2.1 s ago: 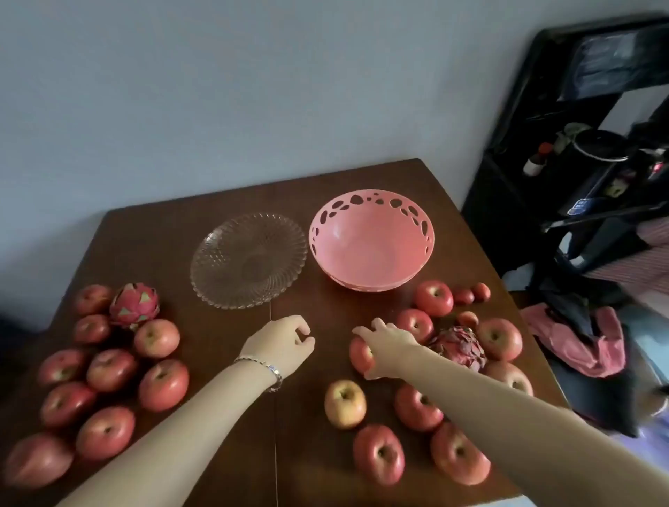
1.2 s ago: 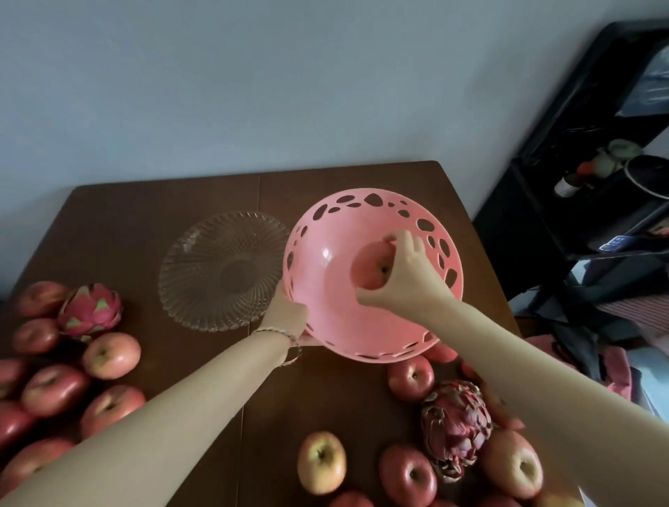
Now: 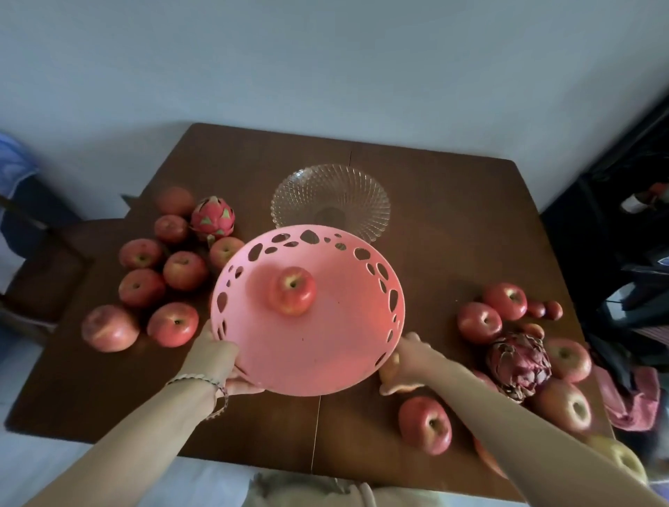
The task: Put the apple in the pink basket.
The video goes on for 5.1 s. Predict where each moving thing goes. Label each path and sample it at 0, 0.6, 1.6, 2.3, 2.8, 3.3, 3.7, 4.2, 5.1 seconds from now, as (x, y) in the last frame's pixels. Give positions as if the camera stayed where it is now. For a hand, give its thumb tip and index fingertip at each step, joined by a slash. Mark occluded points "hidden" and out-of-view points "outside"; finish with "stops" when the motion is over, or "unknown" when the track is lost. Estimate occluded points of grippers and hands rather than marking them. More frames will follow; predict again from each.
pink perforated basket: (307, 310) (349, 338) (372, 333) stops
small yellow apple: (393, 372) (388, 319) (389, 314) stops
red apple: (424, 424) (424, 424) (424, 424) (437, 438) (348, 358) (351, 352) (352, 350) (355, 351) (361, 354)
red apple: (482, 383) (482, 383) (482, 383) (518, 337) (411, 347) (393, 353) (405, 355) stops
red apple: (479, 322) (479, 322) (479, 322) (479, 322) (479, 322) (479, 322) (473, 319) (472, 309) (390, 363)
left hand: (238, 367)/(243, 317) (279, 380)/(283, 329) (369, 345)/(366, 302) (415, 450)/(450, 400) (358, 380)/(349, 330) (367, 369)/(345, 328) (367, 359)/(342, 332) (429, 331)/(424, 300) (422, 360)/(400, 340)
right hand: (384, 394)/(383, 345) (380, 351)/(387, 303) (478, 377)/(465, 328) (495, 361)/(504, 306) (395, 376)/(400, 322) (380, 379)/(388, 331) (466, 323)/(466, 287) (461, 327)/(476, 280) (503, 471)/(478, 418)

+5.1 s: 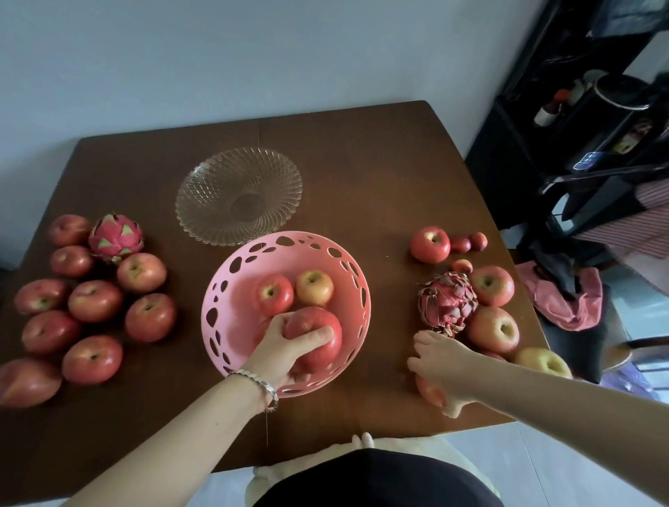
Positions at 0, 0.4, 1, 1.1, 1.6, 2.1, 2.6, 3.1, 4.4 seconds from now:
red apple: (311, 338) (254, 320) (238, 320) (240, 321) (235, 318) stops
large orange-red apple: (435, 387) (382, 305) (304, 313) (295, 317) (232, 359) (245, 355) (259, 357) (250, 357) (253, 359)
pinkish-red apple: (492, 361) (492, 361) (492, 361) (492, 361) (492, 361) (492, 361) (487, 385) (323, 342) (316, 355)
left hand: (331, 328)/(312, 313) (276, 318)/(254, 291) (248, 362)/(239, 305) (237, 364)/(239, 308) (224, 343)/(236, 294) (281, 367)/(261, 321) (280, 370)/(259, 325) (279, 364)/(257, 320) (342, 364)/(334, 323)
right hand: (442, 406)/(417, 363) (380, 336)/(361, 281) (303, 337)/(303, 285) (293, 340)/(297, 287) (226, 389)/(240, 320) (333, 353)/(309, 318) (479, 374)/(462, 360) (335, 381)/(307, 314) (501, 389)/(525, 358)

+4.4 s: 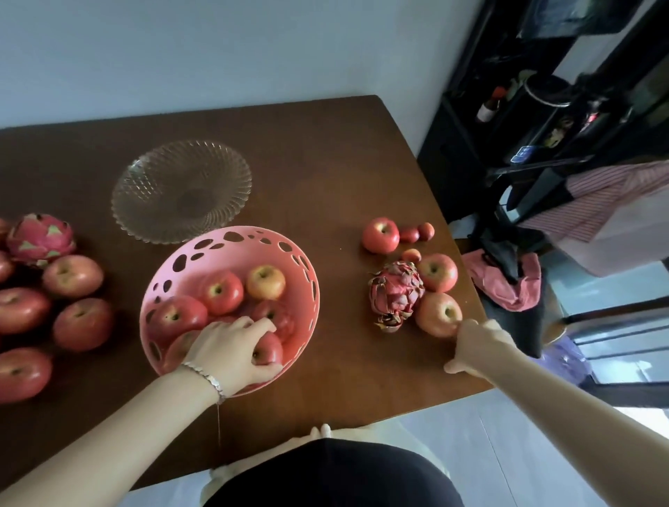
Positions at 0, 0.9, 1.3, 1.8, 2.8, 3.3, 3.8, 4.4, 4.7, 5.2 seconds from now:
pinkish-red apple: (261, 350) (258, 351) (258, 358) (250, 365) stops
yellow-green apple: (479, 346) (277, 306) (283, 315) (277, 289) (290, 285) (282, 273) stops
red-green apple: (437, 273) (437, 273) (437, 273) (437, 273) (440, 273) (307, 296) (289, 318) (290, 325) stops
red apple: (380, 236) (380, 236) (380, 236) (380, 236) (380, 236) (380, 236) (380, 236) (380, 236) (377, 233) (289, 202)
left hand: (290, 357)/(282, 317) (282, 358)/(262, 318) (280, 365)/(268, 325) (284, 287)/(271, 262) (287, 280)/(280, 263) (278, 270)/(267, 257) (284, 269)/(271, 254) (295, 276)/(270, 253) (301, 297)/(273, 250) (196, 266)/(189, 245)
right hand: (446, 369)/(468, 339) (264, 328)/(273, 285) (286, 345)/(275, 284) (286, 313)/(277, 256) (424, 282)/(420, 256) (302, 329)/(300, 268) (285, 351)/(284, 285) (288, 328)/(296, 278) (371, 250)/(369, 214) (277, 224)/(274, 182)

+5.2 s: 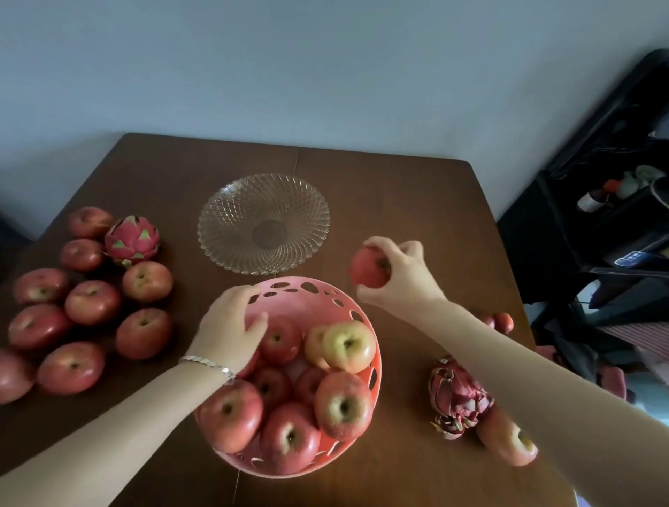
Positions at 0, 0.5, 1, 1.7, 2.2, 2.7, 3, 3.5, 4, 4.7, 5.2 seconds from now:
red apple: (370, 268) (251, 306) (267, 308) (265, 304) (263, 305) (269, 307) (273, 305) (270, 305) (256, 303) stops
pale red-yellow apple: (508, 438) hidden hidden (514, 422) (338, 286) (307, 308) (308, 308) (314, 305) stops
dark red dragon fruit: (460, 393) (460, 393) (460, 393) (460, 393) (460, 393) (460, 393) (460, 393) (460, 393) (464, 393) (390, 384) (272, 353)
left hand: (264, 312)/(262, 287) (259, 320)/(257, 282) (274, 336)/(273, 286) (274, 327)/(268, 280) (274, 327)/(266, 282) (277, 325)/(278, 277) (285, 322)/(281, 278) (285, 318)/(284, 279) (338, 370)/(356, 330) (397, 424)/(400, 328) (294, 366)/(291, 330)
right hand: (354, 290)/(361, 244) (254, 331)/(261, 279) (389, 335)/(385, 316) (489, 444)/(501, 398) (313, 311)/(342, 259) (298, 334)/(301, 280) (298, 335)/(314, 280) (431, 400)/(441, 337) (433, 406)/(443, 362) (395, 326)/(369, 344) (253, 385)/(285, 283)

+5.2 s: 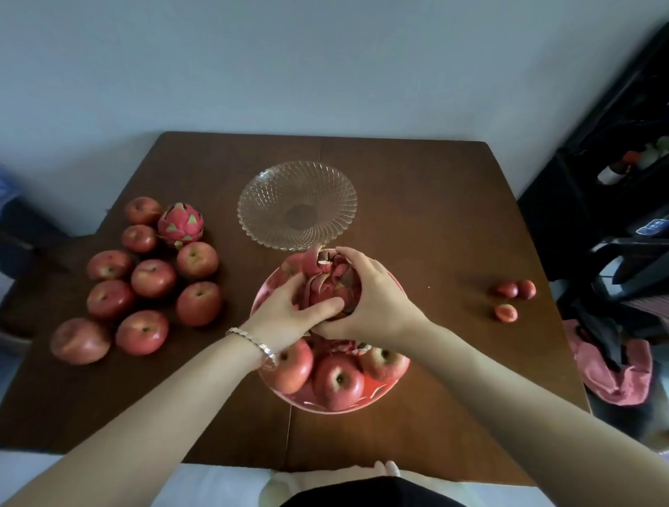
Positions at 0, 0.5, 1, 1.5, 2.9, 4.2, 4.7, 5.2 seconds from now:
dark red dragon fruit: (332, 291) (316, 311) (334, 312) stops
small dark red plum: (506, 290) (506, 290) (506, 290) (506, 290) (381, 275) (389, 294) (370, 318) (453, 184)
small red plum: (526, 290) (526, 290) (526, 290) (526, 290) (338, 280) (335, 274) (417, 157) (417, 157)
small orange-red plum: (506, 313) (506, 313) (506, 313) (506, 316) (399, 281) (355, 285) stops
left hand: (349, 304)/(342, 279) (287, 295)/(284, 290) (357, 285)/(345, 268) (494, 274)/(488, 267) (355, 286)/(350, 263) (348, 269)/(338, 262) (317, 273)/(307, 229) (264, 283)/(259, 297)
right hand: (313, 325)/(332, 243) (310, 344)/(303, 269) (416, 287)/(413, 268) (500, 318)/(498, 307) (382, 282)/(378, 259) (382, 304)/(381, 277) (356, 331)/(356, 300) (391, 287)/(397, 306)

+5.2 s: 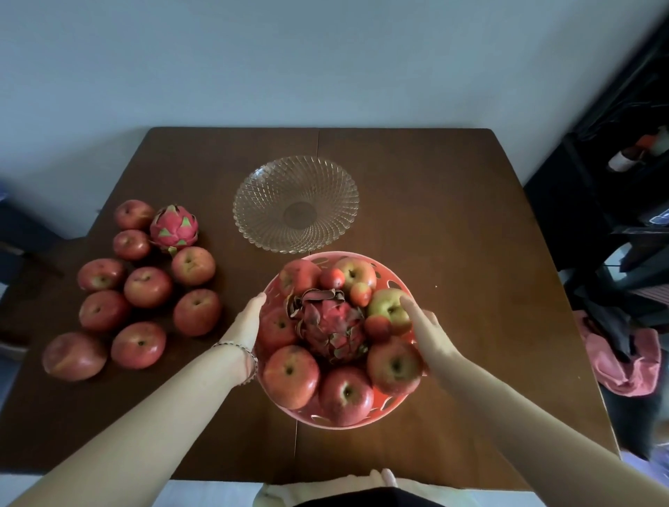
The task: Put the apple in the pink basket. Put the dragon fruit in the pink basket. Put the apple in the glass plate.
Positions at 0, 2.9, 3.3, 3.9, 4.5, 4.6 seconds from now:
pink perforated basket: (336, 340) (429, 200) stops
clear glass plate: (296, 204) hidden (297, 332) stops
red apple: (197, 313) (197, 313) (192, 313) (256, 298) (291, 315) (296, 304)
red apple: (138, 345) (138, 345) (145, 340) (160, 340) (250, 317) (274, 317)
right hand: (398, 294)/(404, 310) (314, 337)/(301, 337) (182, 335)/(196, 289) (222, 315)/(264, 268) (287, 344)/(302, 276) (274, 326)/(289, 272)

